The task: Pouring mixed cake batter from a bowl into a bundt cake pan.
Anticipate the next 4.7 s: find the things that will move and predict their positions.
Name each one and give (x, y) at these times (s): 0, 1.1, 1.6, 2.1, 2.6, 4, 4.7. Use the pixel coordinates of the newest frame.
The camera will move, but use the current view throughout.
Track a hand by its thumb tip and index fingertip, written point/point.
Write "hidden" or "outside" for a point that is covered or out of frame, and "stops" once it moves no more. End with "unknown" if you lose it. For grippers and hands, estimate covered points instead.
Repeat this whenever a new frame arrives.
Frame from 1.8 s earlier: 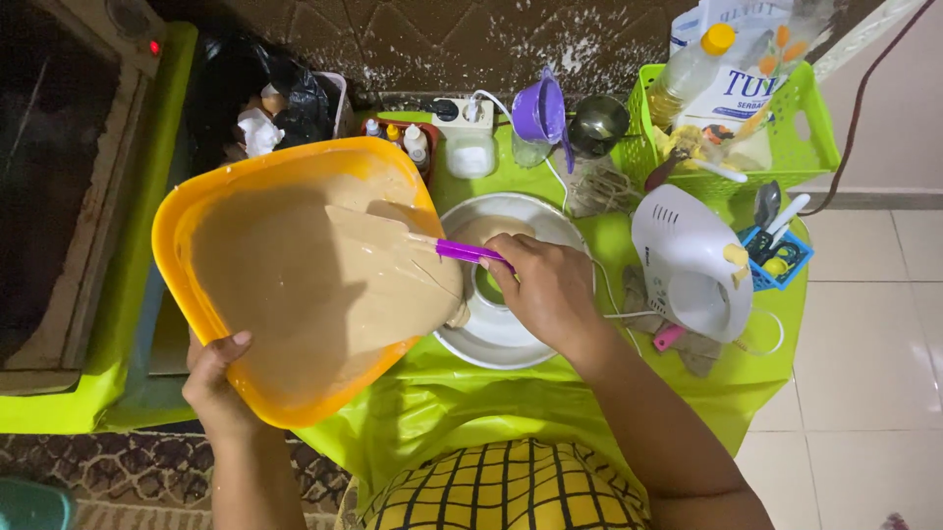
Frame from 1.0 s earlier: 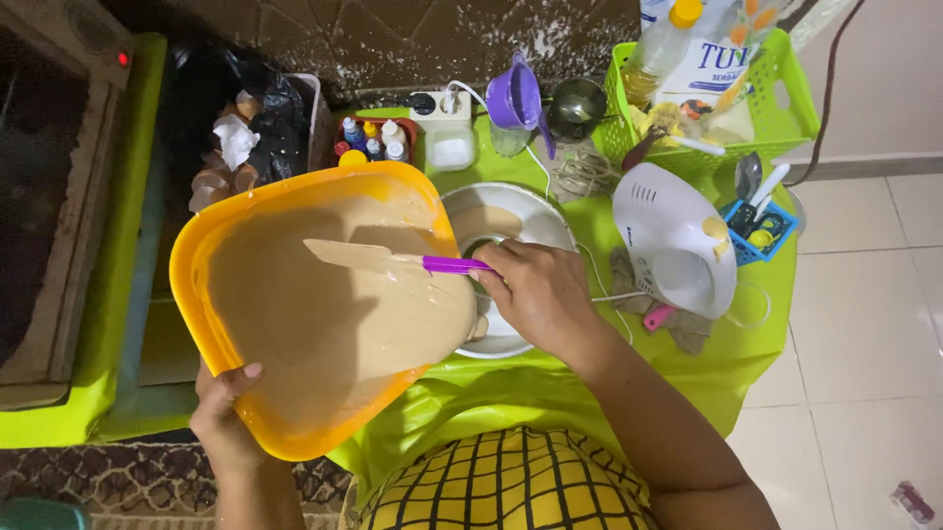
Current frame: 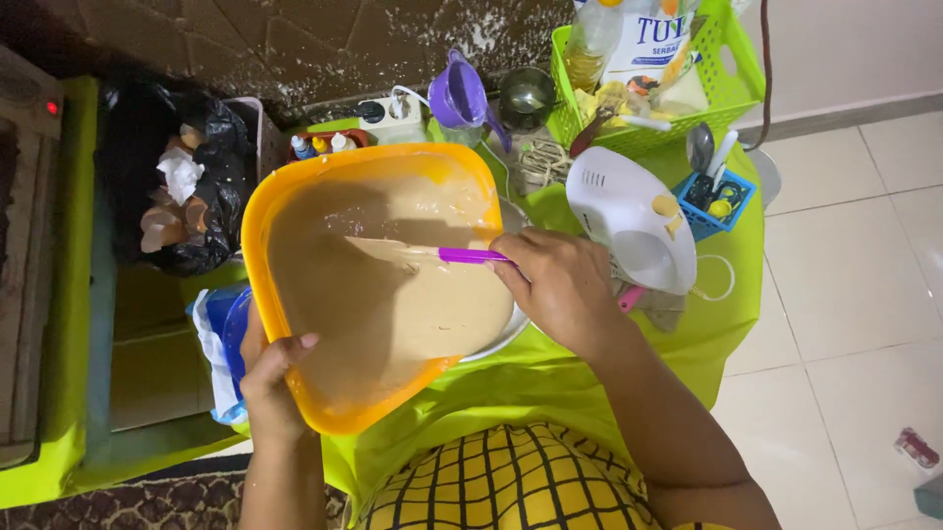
orange mixing bowl: (371, 283) (403, 188) (393, 153) (367, 138) (315, 130) (187, 221) (214, 284)
purple-handled spatula: (438, 255) (470, 183) (459, 159) (436, 145) (390, 137) (275, 206) (286, 248)
left hand: (301, 348)/(296, 278) (342, 240)/(314, 168) (338, 200)/(317, 147) (317, 201)/(284, 123) (268, 192)/(239, 130) (132, 314)/(99, 232) (155, 382)/(115, 283)
right hand: (500, 264)/(501, 252) (529, 204)/(532, 200) (517, 182)/(522, 178) (491, 165)/(498, 164) (451, 162)/(457, 159) (346, 211)/(347, 199) (361, 245)/(358, 234)

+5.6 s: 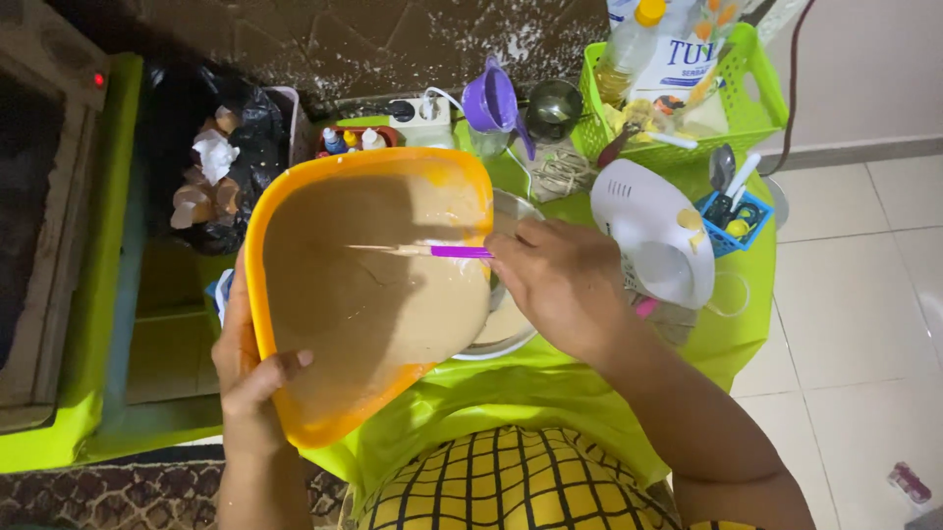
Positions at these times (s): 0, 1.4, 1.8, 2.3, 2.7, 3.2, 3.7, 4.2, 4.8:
orange mixing bowl: (364, 290) (482, 164) (466, 137) (425, 118) (382, 116) (327, 139) (290, 178) (279, 219) (313, 271)
purple-handled spatula: (430, 250) (544, 161) (530, 140) (489, 123) (447, 120) (395, 135) (361, 161) (350, 192) (386, 225)
left hand: (297, 374)/(267, 242) (427, 232)/(379, 93) (414, 210)/(363, 77) (378, 199)/(316, 65) (340, 204)/(265, 69) (294, 221)/(202, 90) (232, 271)/(158, 145) (221, 321)/(145, 185) (250, 369)/(193, 222)
right hand: (497, 256)/(498, 249) (597, 182)/(605, 180) (580, 166)/(586, 165) (541, 147)/(547, 146) (501, 143)/(506, 143) (452, 153)/(455, 152) (431, 173)/(424, 157) (421, 199)/(416, 187) (453, 231)/(447, 220)

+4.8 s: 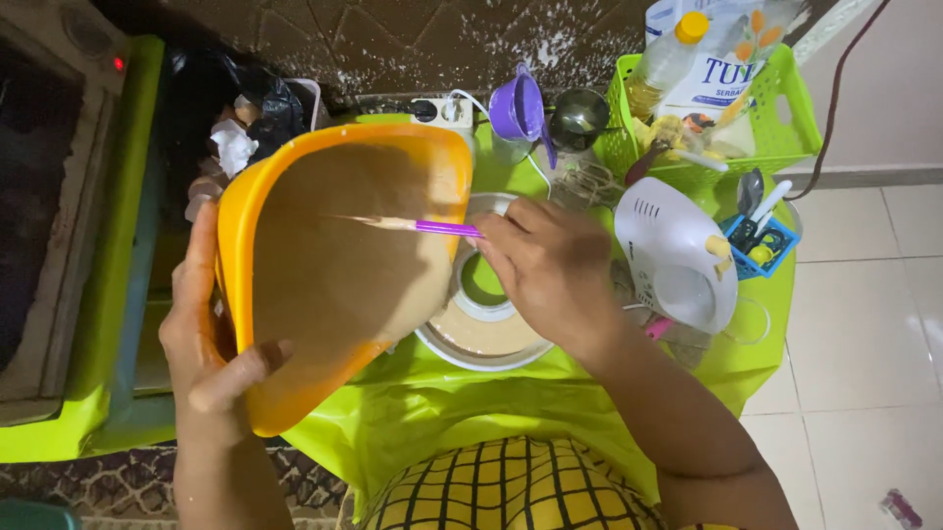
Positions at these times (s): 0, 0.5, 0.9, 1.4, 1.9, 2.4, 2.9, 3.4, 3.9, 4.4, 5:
orange mixing bowl: (339, 268) (405, 293) (469, 285) (538, 249) (553, 191) (551, 144) (485, 129) (411, 146) (357, 185) (350, 194) (380, 188)
purple-handled spatula: (415, 225) (482, 246) (550, 245) (620, 224) (629, 176) (621, 138) (557, 118) (490, 124) (447, 144) (424, 157) (442, 137)
left hand: (272, 366)/(220, 211) (345, 386)/(311, 229) (409, 378)/(387, 212) (477, 329)/(468, 167) (493, 272)/(478, 111) (486, 234)/(473, 64) (429, 222)/(394, 49) (365, 241)/(316, 71) (325, 275)/(269, 116) (305, 278)/(251, 132) (329, 254)/(285, 121)
right hand: (484, 235)/(479, 224) (547, 264)/(544, 239) (614, 266)/(620, 249) (683, 257)/(690, 237) (689, 204)/(698, 190) (679, 175)/(687, 156) (615, 151)/(621, 134) (553, 152)/(556, 134) (513, 164)/(513, 143) (489, 173)/(492, 158) (498, 155)/(500, 145)

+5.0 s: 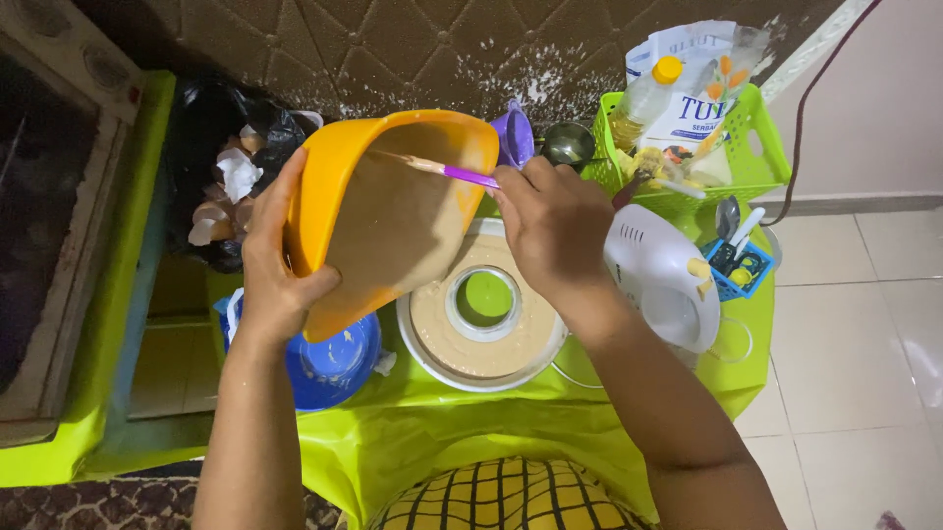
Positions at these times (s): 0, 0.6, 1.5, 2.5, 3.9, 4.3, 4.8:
orange mixing bowl: (386, 215) (386, 196) (388, 198) (397, 200) (403, 200) (418, 188) (442, 176)
purple-handled spatula: (443, 169) (426, 213) (435, 175) (428, 214) (464, 192) (460, 233) (539, 145)
left hand: (336, 275)/(303, 154) (332, 257)/(293, 140) (336, 260)/(298, 141) (348, 258)/(309, 139) (351, 266)/(318, 138) (365, 257)/(331, 126) (388, 248)/(365, 112)
right hand: (495, 186)/(496, 177) (475, 214)/(474, 211) (483, 170)/(484, 172) (463, 205)/(464, 203) (509, 206)/(514, 208) (500, 239)/(508, 249) (586, 153)/(594, 169)

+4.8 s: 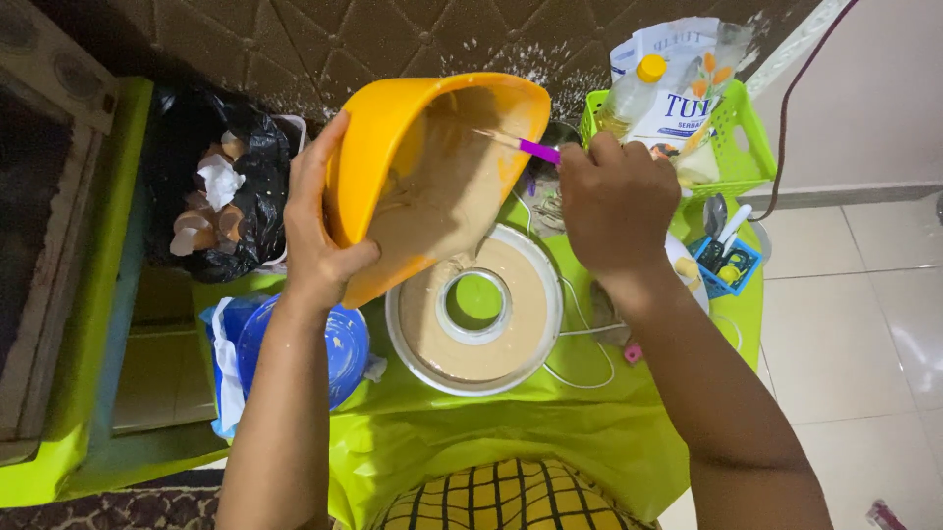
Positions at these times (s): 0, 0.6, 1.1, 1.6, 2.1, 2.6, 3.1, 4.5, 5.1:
orange mixing bowl: (427, 178) (456, 177) (438, 182) (355, 212) (342, 271) (366, 301) (403, 324) (532, 282) (545, 244)
purple-handled spatula: (523, 146) (519, 190) (475, 217) (434, 201) (475, 229) (435, 306) (454, 331) (550, 305) (577, 262)
left hand: (375, 251)/(348, 116) (401, 248)/(387, 115) (381, 255)/(365, 120) (307, 290)/(269, 151) (299, 351)/(263, 213) (319, 377)/(292, 241) (360, 396)/(343, 260) (479, 353)/(491, 226) (487, 303)/(497, 181)
right hand: (570, 152)/(578, 168) (557, 207)/(563, 202) (515, 229)/(524, 229) (479, 209)/(484, 210) (514, 244)/(526, 249) (493, 304)/(480, 297) (489, 322)/(482, 322) (596, 328)/(579, 303) (618, 276)/(610, 263)

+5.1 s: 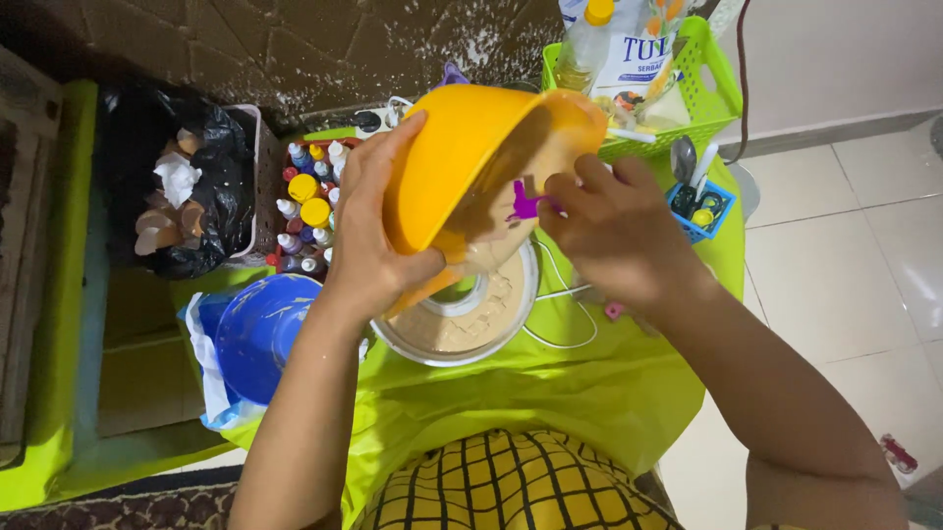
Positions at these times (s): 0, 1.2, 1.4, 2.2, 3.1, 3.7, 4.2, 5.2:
orange mixing bowl: (483, 187) (442, 130) (438, 128) (424, 125) (408, 129) (422, 126) (368, 143) (304, 202)
purple-handled spatula: (523, 206) (513, 121) (532, 113) (533, 146) (521, 180) (502, 161) (461, 158) (423, 193)
left hand: (434, 256)/(423, 124) (397, 196)/(371, 67) (393, 194)/(367, 68) (382, 194)/(351, 67) (358, 192)/(324, 68) (375, 197)/(344, 70) (334, 216)/(289, 89) (268, 284)/(224, 155)
right hand: (566, 215)/(556, 202) (564, 122)/(552, 107) (585, 136)/(569, 112) (579, 161)/(572, 146) (561, 208)/(555, 187) (547, 181)/(537, 162) (514, 175)/(498, 160) (474, 207)/(461, 191)

